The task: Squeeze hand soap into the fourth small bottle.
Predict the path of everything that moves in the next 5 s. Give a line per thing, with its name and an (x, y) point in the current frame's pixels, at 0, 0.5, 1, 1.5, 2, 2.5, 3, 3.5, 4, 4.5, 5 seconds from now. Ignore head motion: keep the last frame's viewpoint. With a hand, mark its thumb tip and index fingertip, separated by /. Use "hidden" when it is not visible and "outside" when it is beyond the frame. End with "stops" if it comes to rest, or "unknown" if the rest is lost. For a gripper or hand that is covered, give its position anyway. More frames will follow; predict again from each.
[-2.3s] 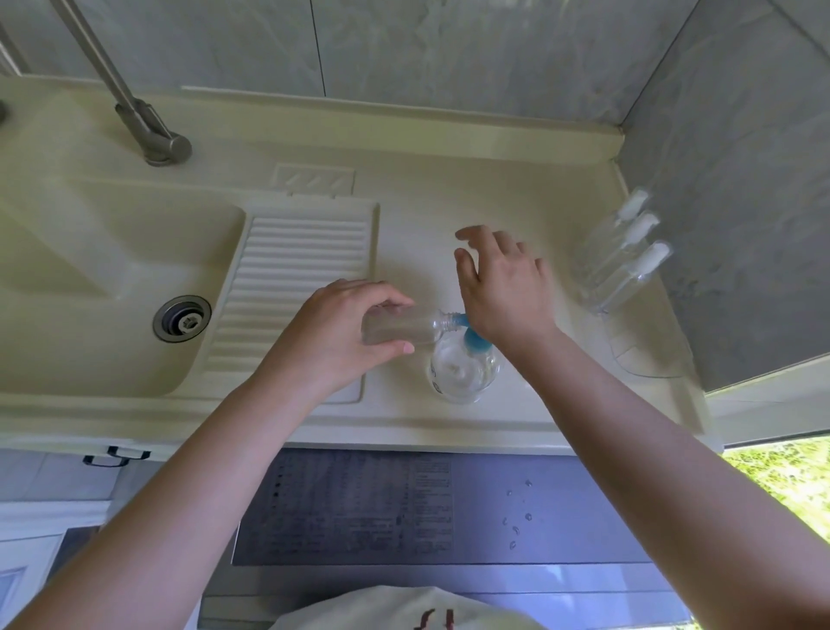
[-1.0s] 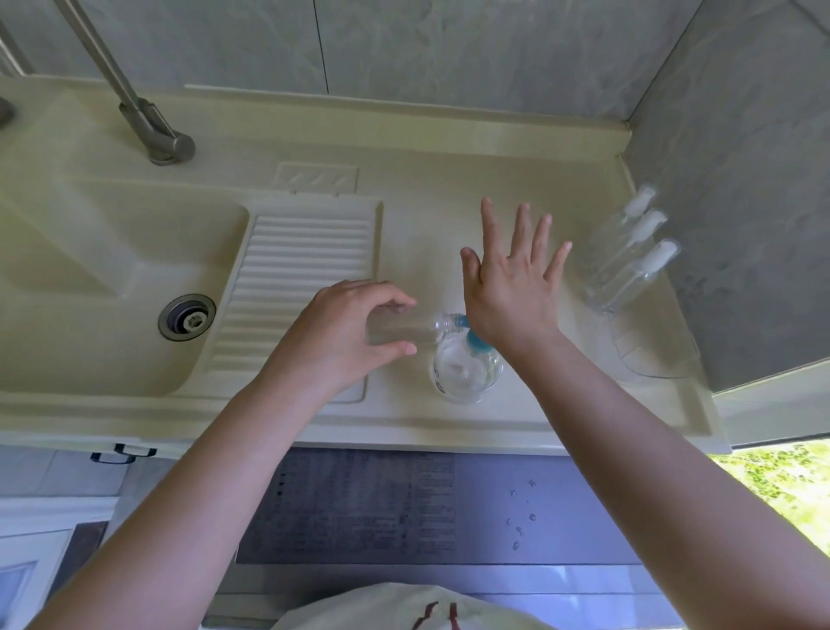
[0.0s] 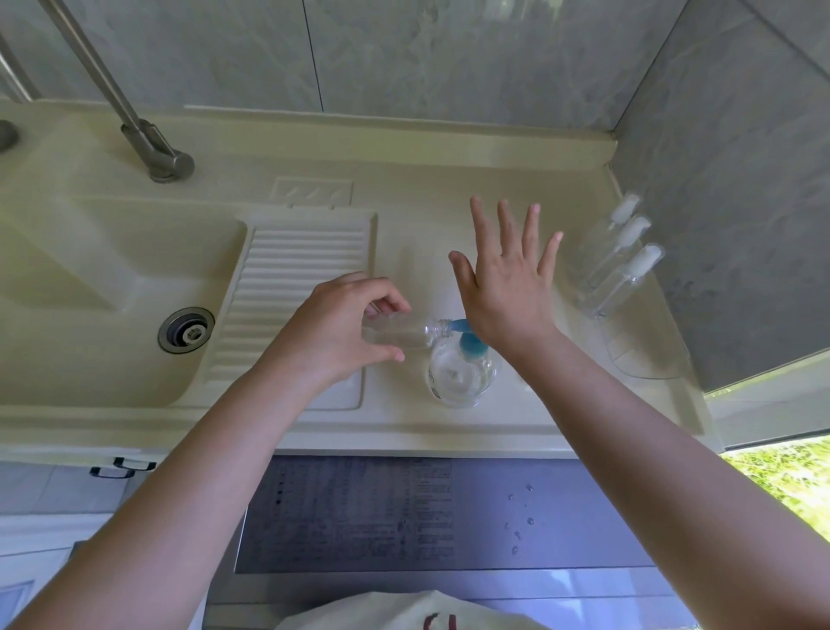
right hand: (459, 247)/(482, 196) (456, 256)/(471, 207) (460, 243)/(483, 195) (462, 259)/(480, 220) (455, 257)/(475, 214) (455, 253)/(481, 217) (455, 264)/(471, 231) (457, 250)/(480, 210) (458, 262)/(478, 228) (456, 245)/(478, 204) (456, 256)/(477, 212)

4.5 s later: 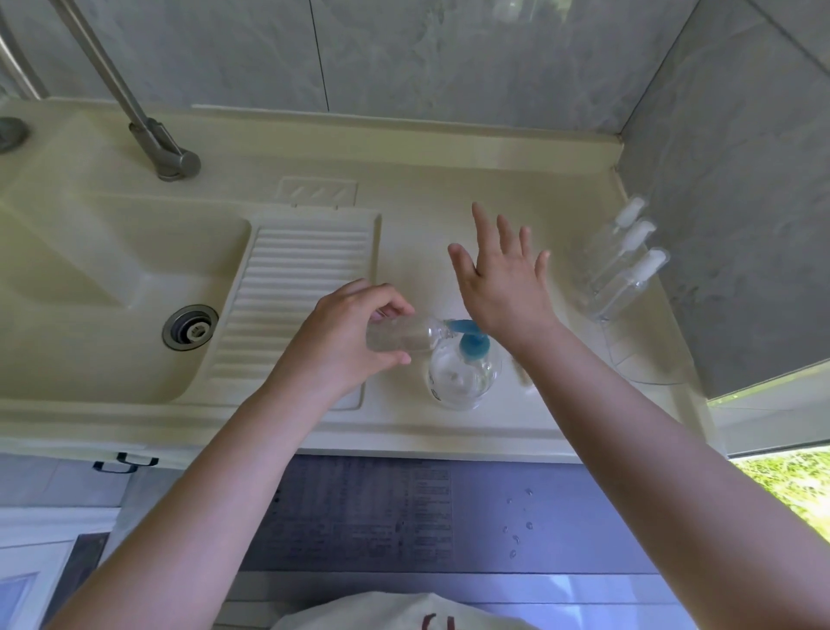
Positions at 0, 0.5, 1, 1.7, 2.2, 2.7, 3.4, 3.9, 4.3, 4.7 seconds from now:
right hand: (459, 247)/(481, 206) (458, 258)/(480, 214) (458, 252)/(480, 207) (457, 265)/(476, 225) (459, 249)/(486, 206) (462, 261)/(489, 220) (465, 239)/(492, 185) (463, 253)/(478, 197) stops

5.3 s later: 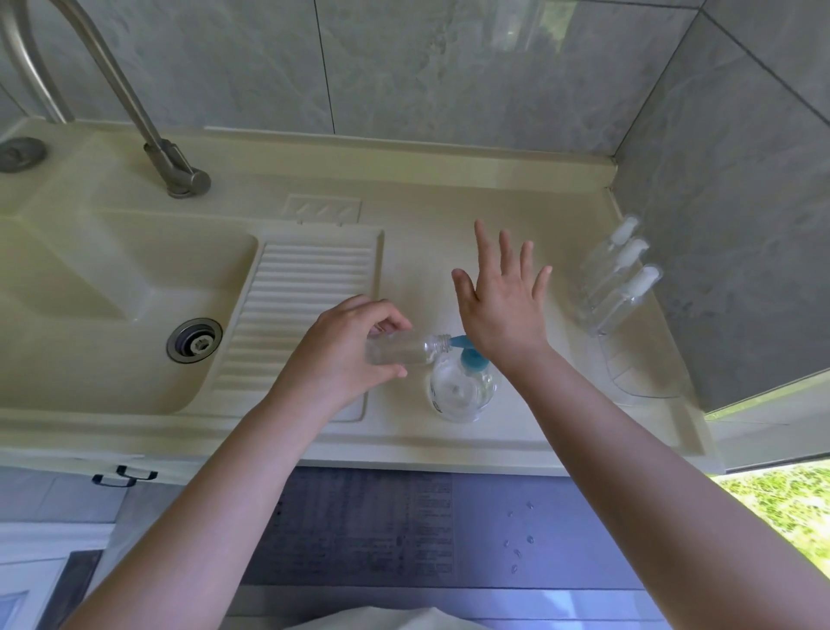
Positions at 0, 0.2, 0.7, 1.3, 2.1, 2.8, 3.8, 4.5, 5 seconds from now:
right hand: (463, 267)/(486, 219) (463, 275)/(479, 232) (465, 271)/(479, 224) (469, 267)/(488, 218) (467, 277)/(479, 233) (464, 270)/(481, 225) (444, 268)/(468, 223) (446, 269)/(466, 225) (447, 277)/(465, 236)

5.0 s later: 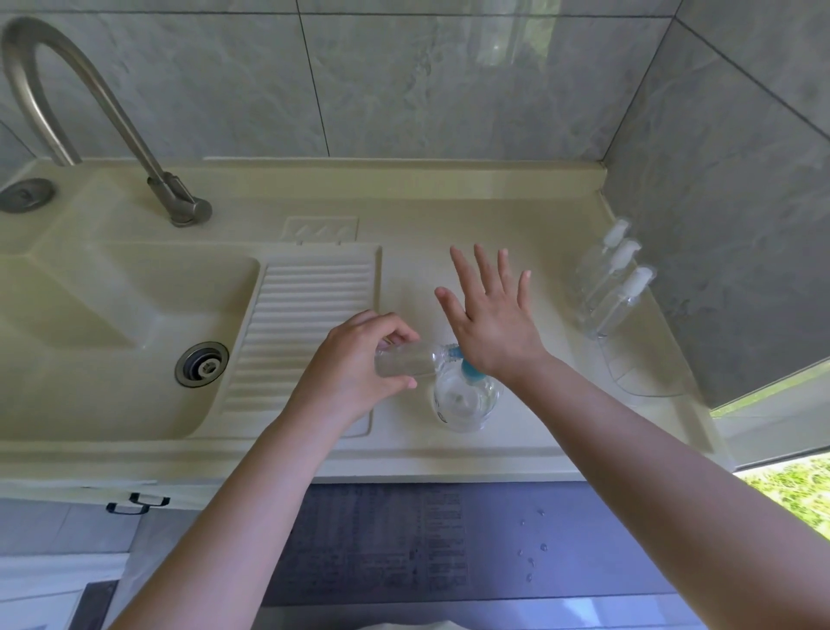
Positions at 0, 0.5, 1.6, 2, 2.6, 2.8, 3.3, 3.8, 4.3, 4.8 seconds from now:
right hand: (444, 289)/(459, 248) (450, 288)/(460, 249) (454, 282)/(470, 241) (455, 283)/(465, 239) (473, 288)/(469, 234) (476, 279)/(473, 222) (481, 299)/(470, 246) (471, 279)/(477, 230) (471, 293)/(467, 255) (466, 275)/(478, 230)

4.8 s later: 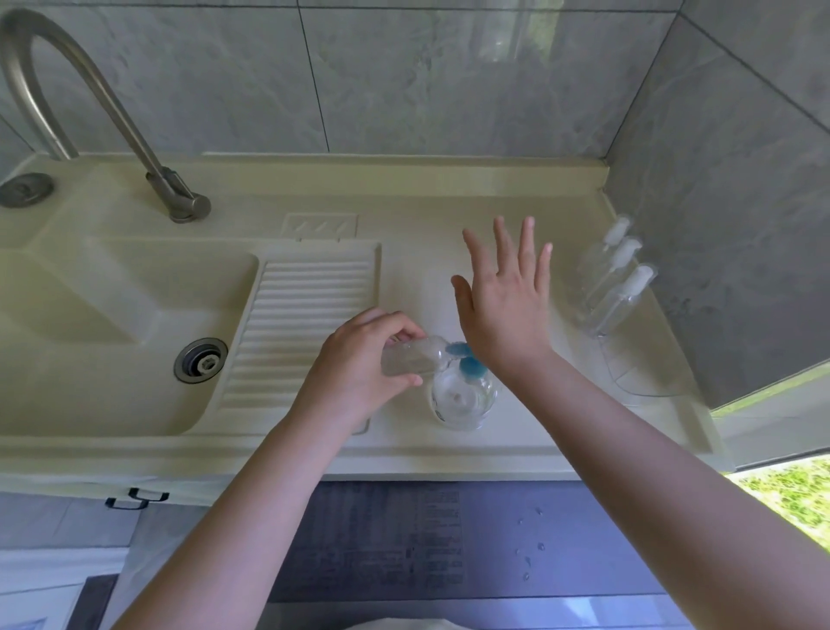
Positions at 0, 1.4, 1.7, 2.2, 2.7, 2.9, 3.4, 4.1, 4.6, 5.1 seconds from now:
right hand: (464, 273)/(477, 227) (464, 289)/(467, 249) (473, 294)/(479, 250) (464, 281)/(474, 227) (458, 290)/(469, 245) (462, 292)/(473, 241) (457, 279)/(477, 225) (460, 286)/(465, 233) (466, 287)/(477, 237) (459, 291)/(467, 240)

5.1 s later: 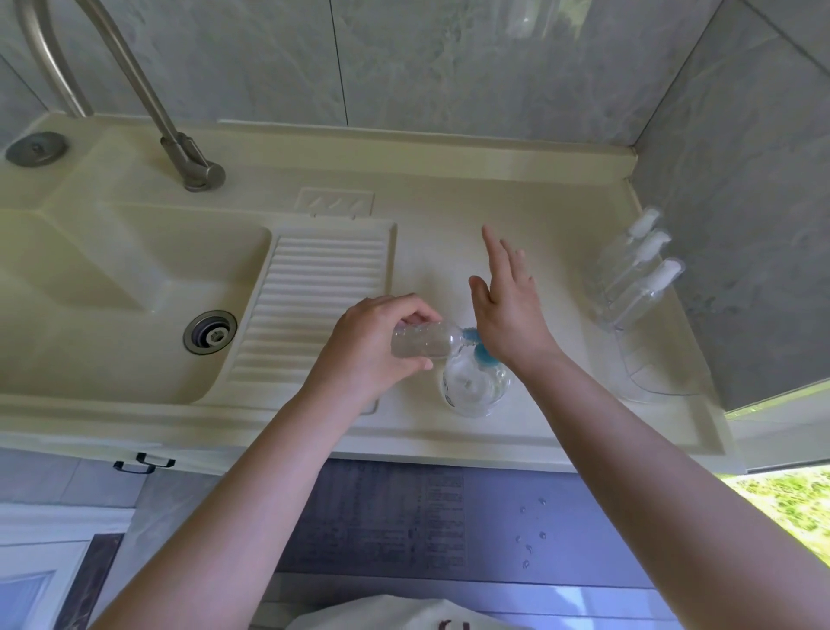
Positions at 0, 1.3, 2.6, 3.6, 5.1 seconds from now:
right hand: (479, 276)/(490, 224) (479, 272)/(472, 229) (487, 270)/(482, 230) (485, 281)/(490, 240) (469, 267)/(500, 218)

